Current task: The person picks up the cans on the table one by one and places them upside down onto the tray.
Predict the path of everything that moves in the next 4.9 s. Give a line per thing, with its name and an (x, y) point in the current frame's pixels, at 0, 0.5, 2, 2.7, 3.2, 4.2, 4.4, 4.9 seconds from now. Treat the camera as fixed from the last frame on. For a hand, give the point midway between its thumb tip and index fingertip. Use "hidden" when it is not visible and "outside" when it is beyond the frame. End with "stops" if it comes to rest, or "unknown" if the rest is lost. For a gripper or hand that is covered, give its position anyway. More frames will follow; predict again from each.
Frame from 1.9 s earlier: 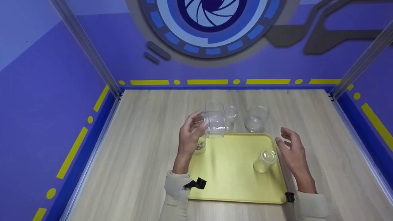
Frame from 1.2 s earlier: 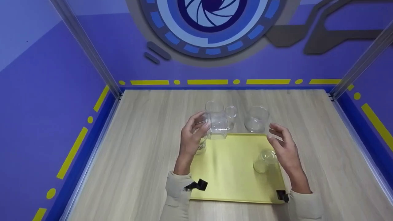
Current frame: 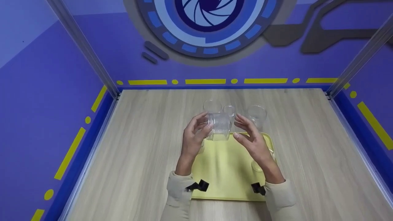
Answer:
short wide clear plastic jar: (218, 126) (220, 127) (223, 128) (223, 128) (224, 128) (226, 128) (227, 127) (233, 124)
left hand: (211, 122) (213, 123) (216, 122) (216, 123) (217, 122) (214, 122) (208, 122) (190, 126)

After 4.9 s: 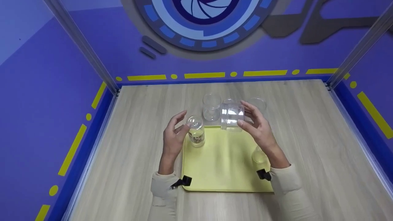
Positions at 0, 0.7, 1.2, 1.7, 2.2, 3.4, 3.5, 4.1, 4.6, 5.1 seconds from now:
short wide clear plastic jar: (233, 117) (241, 111) (245, 110) (248, 109) (251, 110) (253, 117) (252, 118) (253, 120) (253, 121) (253, 124)
left hand: (190, 120) (186, 131) (186, 139) (187, 143) stops
right hand: (242, 114) (251, 109) (253, 107) (255, 105) (256, 106) (253, 115) (253, 115) (253, 117) (252, 119) (252, 121)

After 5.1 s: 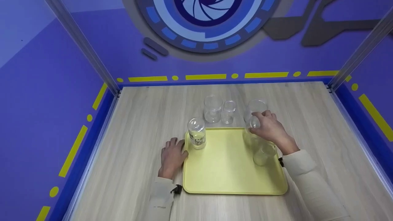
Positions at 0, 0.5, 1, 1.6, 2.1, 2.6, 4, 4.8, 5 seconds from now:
short wide clear plastic jar: (254, 126) (255, 130) (255, 134) (255, 136) stops
right hand: (253, 123) (251, 127) (251, 130) (251, 132) (253, 133) (252, 133) (253, 127) (253, 117) (253, 115)

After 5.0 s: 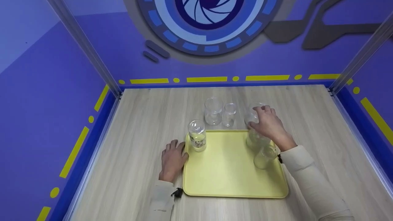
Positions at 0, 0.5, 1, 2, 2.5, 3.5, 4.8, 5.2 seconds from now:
right hand: (254, 118) (255, 115) (255, 112) (254, 110) (254, 110) (255, 108) (258, 105) (260, 105)

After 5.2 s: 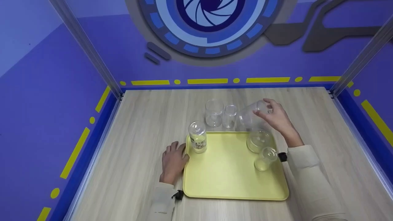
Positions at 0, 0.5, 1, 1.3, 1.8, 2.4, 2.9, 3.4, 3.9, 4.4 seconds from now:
tall wide clear plastic jar: (254, 115) (255, 115) (254, 117) (254, 117) (254, 119) (254, 122) (253, 125) (250, 126) (247, 128) (243, 131)
left hand: (188, 151) (188, 151) (188, 152) (188, 152) (188, 150) (186, 138) (187, 129) (199, 127) (216, 128) (225, 129)
right hand: (261, 107) (264, 108) (266, 109) (266, 110) (267, 113) (267, 116) (265, 119) (264, 121) (260, 123) (257, 125)

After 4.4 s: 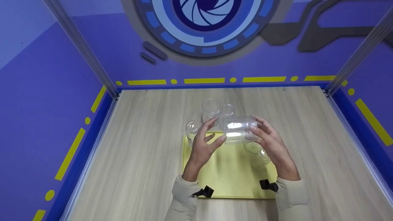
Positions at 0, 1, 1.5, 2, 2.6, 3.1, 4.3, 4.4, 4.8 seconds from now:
tall wide clear plastic jar: (240, 130) (236, 132) (234, 132) (232, 133) (228, 133) (221, 134) (212, 143) (211, 143) (209, 148)
left hand: (223, 129) (226, 129) (224, 129) (223, 129) (218, 129) (213, 130) (208, 137) (208, 138) (206, 142)
right hand: (254, 124) (249, 127) (247, 127) (246, 127) (252, 125) (259, 122) (271, 121) (272, 121) (273, 124)

